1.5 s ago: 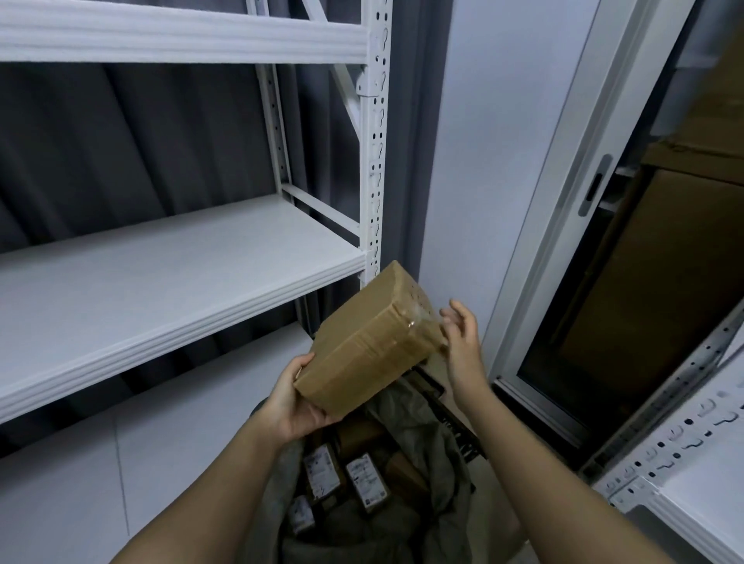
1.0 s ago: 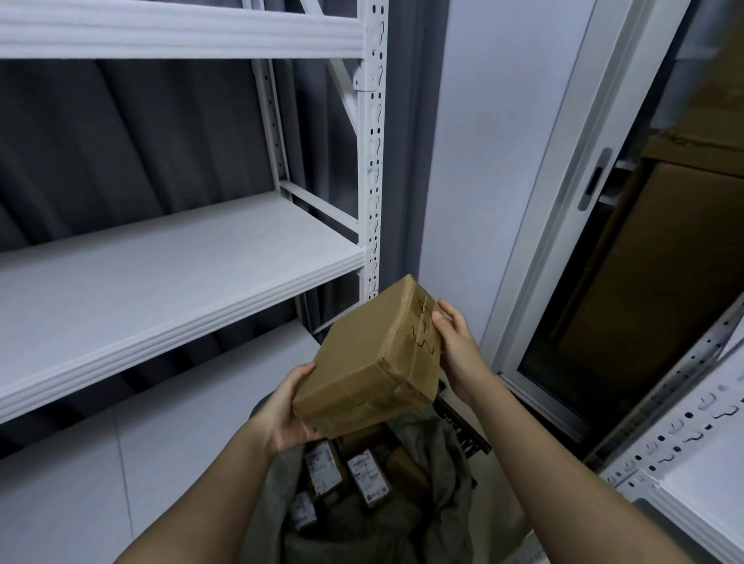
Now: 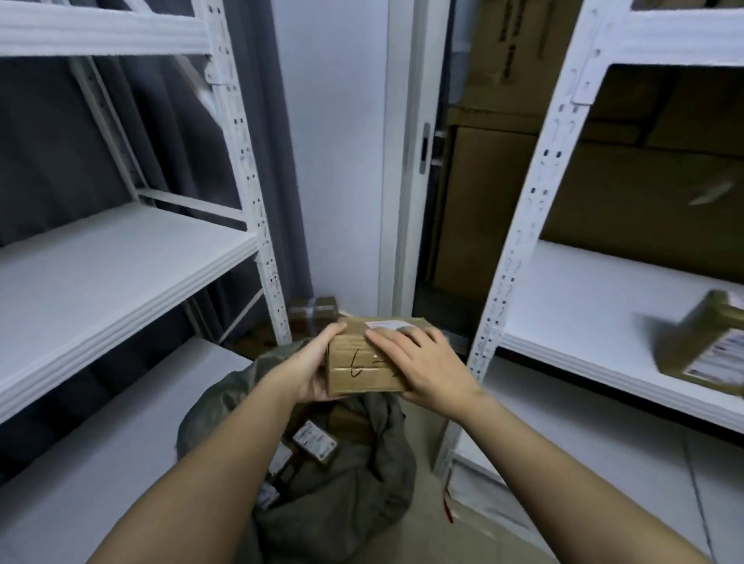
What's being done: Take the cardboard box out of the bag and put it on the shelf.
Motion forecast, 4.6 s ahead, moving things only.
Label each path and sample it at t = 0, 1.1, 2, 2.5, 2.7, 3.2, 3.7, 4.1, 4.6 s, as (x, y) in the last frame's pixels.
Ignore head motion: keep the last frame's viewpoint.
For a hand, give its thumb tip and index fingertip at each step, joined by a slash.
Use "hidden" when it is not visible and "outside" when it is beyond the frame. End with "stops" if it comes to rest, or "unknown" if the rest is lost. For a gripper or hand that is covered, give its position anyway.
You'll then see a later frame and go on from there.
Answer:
wide cardboard box marked 6-3: (374, 356) outside outside outside outside outside outside outside outside
left hand: (350, 320)/(357, 351) outside outside outside outside outside outside outside outside
right hand: (389, 387)/(369, 327) outside outside outside outside outside outside outside outside

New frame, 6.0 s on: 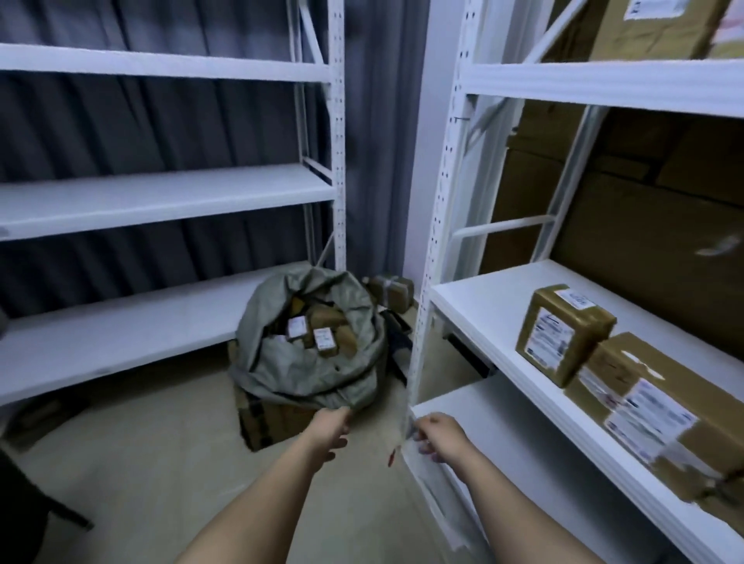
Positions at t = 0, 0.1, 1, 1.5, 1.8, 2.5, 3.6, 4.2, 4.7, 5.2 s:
small cardboard box marked 6-3: (345, 340) (345, 340) (345, 340) (345, 340) (347, 336) (355, 346) (322, 278) (327, 241) (332, 218) (323, 214)
left hand: (350, 407)/(349, 418) (330, 384)/(333, 396) (309, 275)/(309, 279) (325, 295)/(322, 303) (338, 317)/(333, 322) (354, 320)/(342, 333) (313, 266)/(298, 256) (312, 246)/(314, 215) (308, 200)/(306, 210) (300, 187)/(310, 203)
right hand: (423, 430)/(421, 431) (397, 404)/(395, 406) (348, 288)/(347, 290) (343, 305)/(349, 308) (343, 321)/(351, 323) (348, 329)/(362, 320) (339, 253)/(335, 272) (329, 220)/(330, 235) (323, 218)/(348, 194) (318, 219)/(339, 191)

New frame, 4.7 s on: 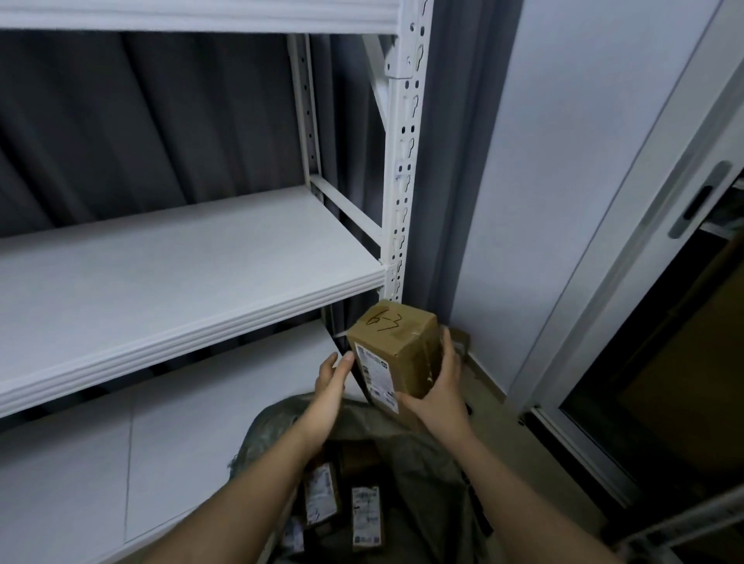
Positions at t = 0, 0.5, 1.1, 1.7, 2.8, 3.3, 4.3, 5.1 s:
small cardboard box marked 6-3: (395, 358) (376, 355) (436, 414) outside hidden hidden hidden outside
left hand: (349, 350)/(339, 350) (328, 319)/(348, 340) (397, 392)/(430, 426) outside unknown
right hand: (386, 392)/(443, 325) (379, 411)/(426, 328) (479, 443)/(486, 407) outside unknown

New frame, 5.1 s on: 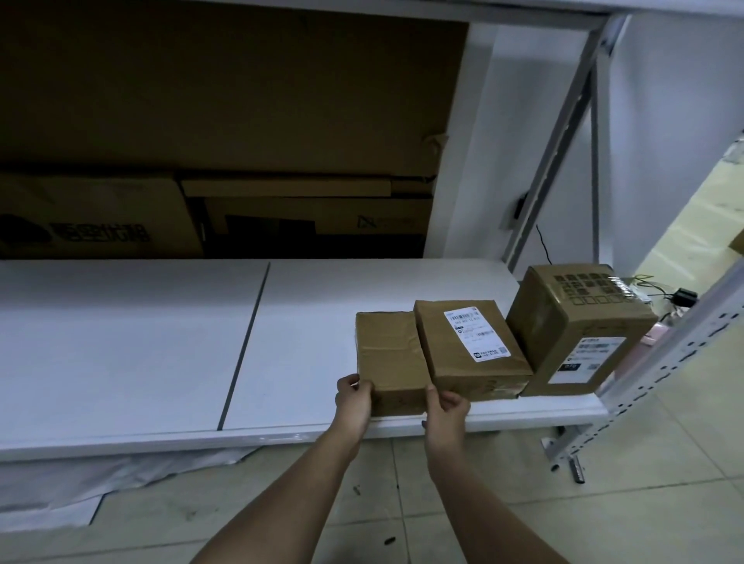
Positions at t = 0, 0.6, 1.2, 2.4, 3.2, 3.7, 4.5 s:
left hand: (366, 377)/(360, 374) (330, 396)/(331, 400) outside unknown
right hand: (429, 385)/(438, 392) (450, 405)/(443, 419) (43, 95)/(38, 79) unknown

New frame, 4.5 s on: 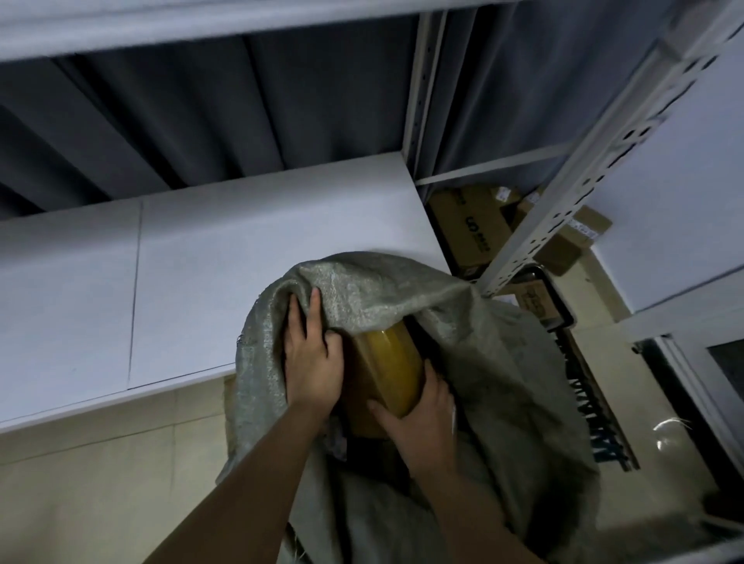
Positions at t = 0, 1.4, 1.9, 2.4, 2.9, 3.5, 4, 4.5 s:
yellow-taped box marked 6-2: (381, 374) outside hidden hidden hidden hidden hidden hidden
right hand: (366, 400)/(427, 358) outside unknown

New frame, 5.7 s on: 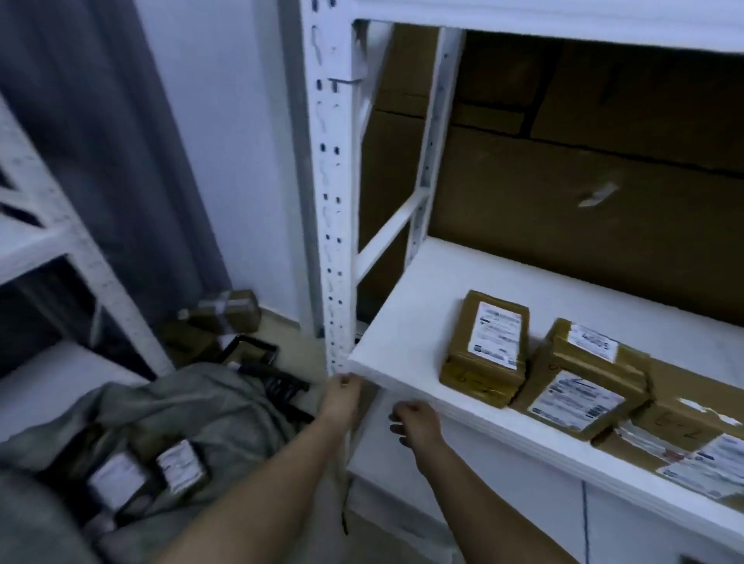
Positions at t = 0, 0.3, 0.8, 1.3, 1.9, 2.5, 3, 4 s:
long narrow cardboard box with blue-cornered label: hidden (153, 442) (153, 442) (153, 442) (151, 434) (113, 466) (44, 445) (149, 362)
left hand: (355, 379)/(362, 390) (193, 459)/(190, 465) (47, 513)/(53, 509) (126, 455)/(96, 449) (148, 432)/(114, 424) (41, 464)/(36, 487) outside (113, 411)/(121, 390)
right hand: (398, 412)/(392, 417) (265, 435)/(261, 442) (110, 489)/(119, 491) (141, 450)/(150, 443) (157, 432)/(164, 411) (125, 431)/(151, 430) (74, 379)/(84, 386) (123, 415)/(155, 410)

